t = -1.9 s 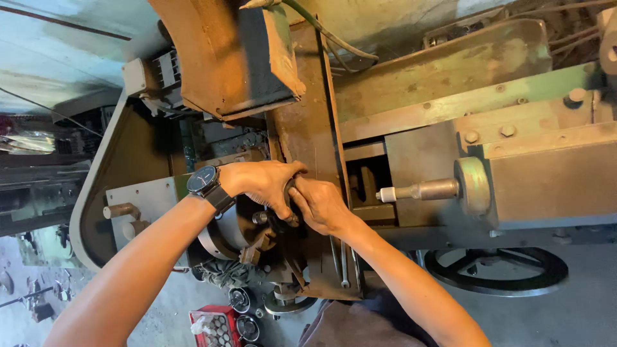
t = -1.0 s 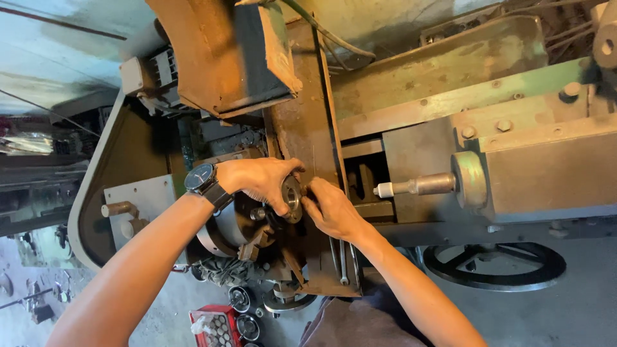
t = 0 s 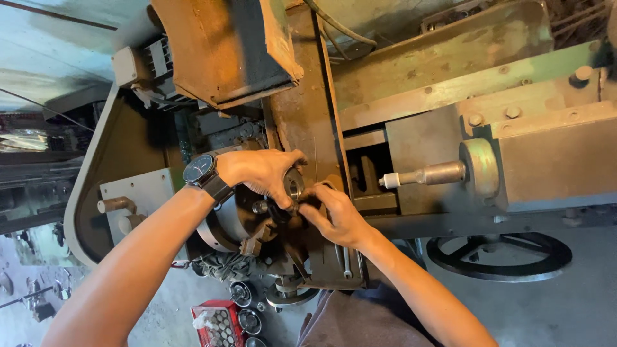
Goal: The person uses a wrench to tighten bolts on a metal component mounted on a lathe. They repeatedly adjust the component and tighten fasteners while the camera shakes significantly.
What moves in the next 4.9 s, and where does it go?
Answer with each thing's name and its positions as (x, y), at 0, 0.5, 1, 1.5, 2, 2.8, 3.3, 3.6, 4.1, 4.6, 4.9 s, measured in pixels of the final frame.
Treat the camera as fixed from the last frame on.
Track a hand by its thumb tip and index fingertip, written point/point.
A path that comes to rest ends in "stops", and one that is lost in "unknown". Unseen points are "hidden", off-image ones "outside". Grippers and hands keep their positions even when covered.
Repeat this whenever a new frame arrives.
silver combination wrench: (346, 258) (346, 258) (344, 254) (341, 250) (349, 217) (317, 192) (318, 197) (321, 234) (315, 201) (330, 225) (314, 187)
right hand: (301, 209)/(305, 196) (307, 201)/(313, 203) (340, 255)/(332, 231) (367, 271)/(350, 238) (350, 220)/(341, 220) (312, 194)/(315, 187) (312, 196)/(316, 191) (315, 224)/(313, 228) (312, 201)/(313, 200) (328, 209)/(325, 215) (314, 187)/(315, 189)

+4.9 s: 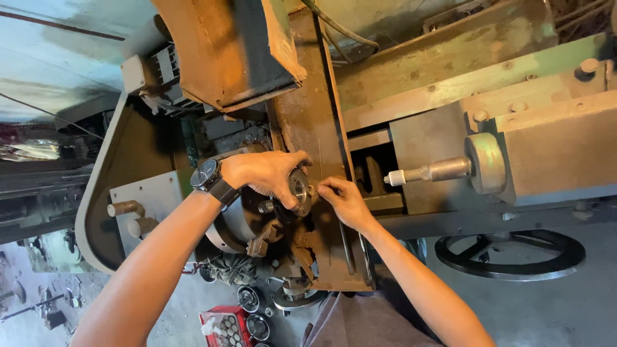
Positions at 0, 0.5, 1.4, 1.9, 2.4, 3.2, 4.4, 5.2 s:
silver combination wrench: (318, 190) (318, 201) (308, 215) (310, 176) (319, 199) (315, 208) (341, 229) (353, 232)
small grooved metal pulley: (299, 192) (299, 191) (296, 186) (297, 190) (298, 189) (296, 187) (293, 192) (275, 205)
round steel lathe chuck: (241, 217) (241, 217) (241, 217) (241, 217) (241, 217) (241, 217) (241, 217) (212, 233)
left hand: (290, 207)/(307, 160) (290, 206)/(307, 159) (289, 208)/(306, 150) (289, 207)/(305, 154) (290, 206)/(307, 154) (289, 206)/(306, 154) (287, 206)/(305, 153) (197, 191)/(183, 178)
right hand: (318, 190)/(319, 192) (321, 198)/(318, 205) (305, 202)/(308, 215) (312, 175)/(311, 171) (311, 191)/(312, 197) (320, 207)/(321, 212) (335, 234)/(344, 210) (342, 253)/(343, 241)

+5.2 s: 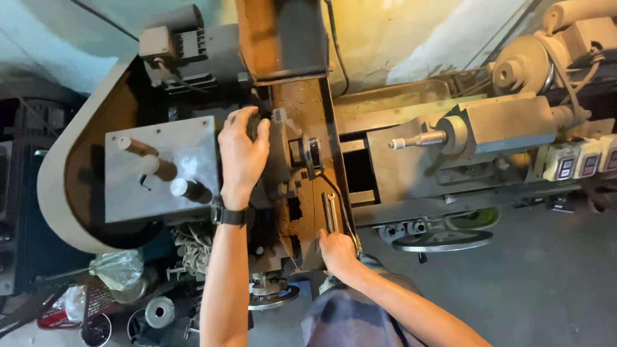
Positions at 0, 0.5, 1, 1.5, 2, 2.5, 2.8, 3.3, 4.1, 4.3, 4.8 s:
dark steel rod: (327, 214) (331, 235) (350, 199) (355, 192) (358, 191) (360, 150) (310, 86) (293, 99) (299, 99) (300, 92) (296, 100)
small grooved metal pulley: (309, 155) (309, 155) (298, 153) (302, 158) (331, 147) (305, 160) (315, 155) stops
round steel lathe chuck: (273, 157) (273, 156) (249, 160) (244, 166) (268, 160) (253, 174) (272, 167) stops
left hand: (264, 121)/(254, 109) (253, 125)/(248, 111) (251, 114)/(231, 125) (253, 188)/(227, 190) (251, 172)/(245, 159) (253, 121)/(240, 126) (263, 115)/(245, 120) stops
right hand: (326, 242)/(326, 232) (343, 243)/(326, 236) (355, 202)/(351, 198) (357, 194)/(360, 192) (360, 186)/(360, 191) (368, 138)/(366, 147) (316, 74)/(315, 81) (296, 91)/(306, 104) (302, 89)/(301, 99) (303, 81)/(297, 90) (297, 97)/(312, 108)

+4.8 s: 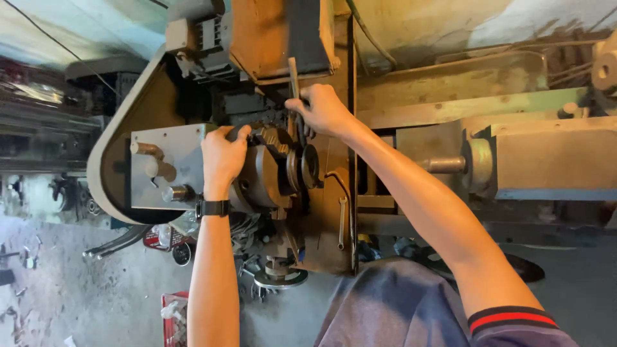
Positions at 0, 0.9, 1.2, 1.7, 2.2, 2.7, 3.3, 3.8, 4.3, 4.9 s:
dark steel rod: (297, 100) (363, 196) (370, 192) (378, 207) (365, 209) (341, 103) (324, 95) (369, 103) (378, 114) (377, 121)
left hand: (247, 126)/(234, 128) (256, 217)/(239, 213) (233, 231)/(228, 222) (251, 115)/(242, 115) (241, 191)/(225, 180) (251, 130)/(238, 130) (252, 128)/(236, 130) (241, 180)/(224, 173) (240, 227)/(232, 219) (237, 158)/(222, 148)
right hand: (288, 103)/(307, 113) (357, 193)/(353, 195) (362, 190)/(356, 192) (373, 204)/(367, 205) (359, 206)/(354, 209) (335, 95)/(333, 104) (314, 92)/(317, 101) (364, 95)/(358, 105) (374, 106)/(365, 116) (374, 113)/(366, 123)

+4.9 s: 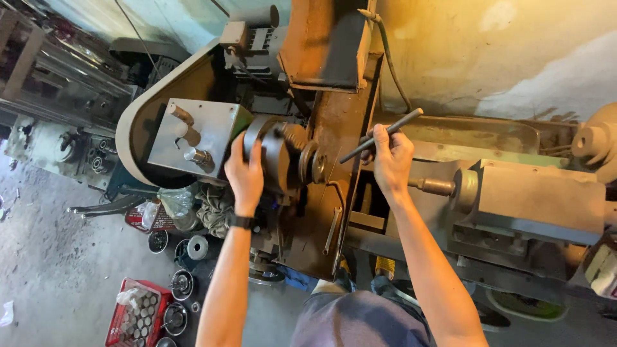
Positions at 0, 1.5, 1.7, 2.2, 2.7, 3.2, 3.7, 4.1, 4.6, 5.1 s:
dark steel rod: (381, 136) (358, 90) (381, 121) (365, 178) (369, 190) (378, 202) (371, 203) (376, 204) (377, 206) (369, 206)
small grooved metal pulley: (313, 164) (305, 166) (305, 166) (312, 171) (306, 170) (309, 164) (307, 164) (329, 161) (316, 161) (330, 160)
round steel lathe chuck: (275, 156) (272, 170) (273, 170) (270, 164) (265, 162) (260, 160) (259, 155) (274, 153) (263, 153) (279, 150)
left hand: (257, 142)/(247, 132) (275, 122)/(260, 124) (273, 122)/(260, 122) (268, 216)/(260, 208) (237, 144)/(229, 131) (272, 118)/(262, 124) (266, 210)/(255, 198) (235, 184)/(229, 176) (275, 110)/(266, 111) (261, 175)/(245, 164)
right hand: (379, 128)/(371, 136) (347, 86)/(342, 97) (377, 115)/(369, 122) (364, 171)/(356, 178) (368, 184)/(362, 187) (373, 197)/(367, 203) (366, 199)/(360, 203) (371, 201)/(365, 205) (372, 202)/(364, 206) (365, 201)/(360, 204)

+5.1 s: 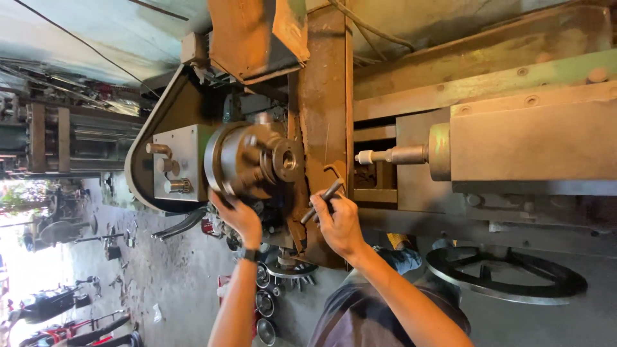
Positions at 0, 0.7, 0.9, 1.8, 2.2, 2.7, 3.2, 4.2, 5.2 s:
dark steel rod: (322, 201) (322, 202) (323, 199) (259, 98) (264, 95) (268, 75) (293, 106) (320, 160) (336, 160)
left hand: (227, 192)/(212, 186) (203, 156)/(198, 147) (228, 196)/(212, 190) (227, 130)/(223, 133) (228, 131)/(223, 133) (231, 132)/(221, 135) (259, 210)/(250, 204) (227, 124)/(217, 127) (227, 115)/(226, 112)
right hand: (313, 198)/(315, 201) (313, 200)/(314, 203) (315, 198)/(315, 202) (249, 93)/(261, 95) (252, 98)/(267, 101) (255, 75)/(266, 82) (279, 101)/(286, 111) (311, 154)/(311, 161) (325, 157)/(323, 165)

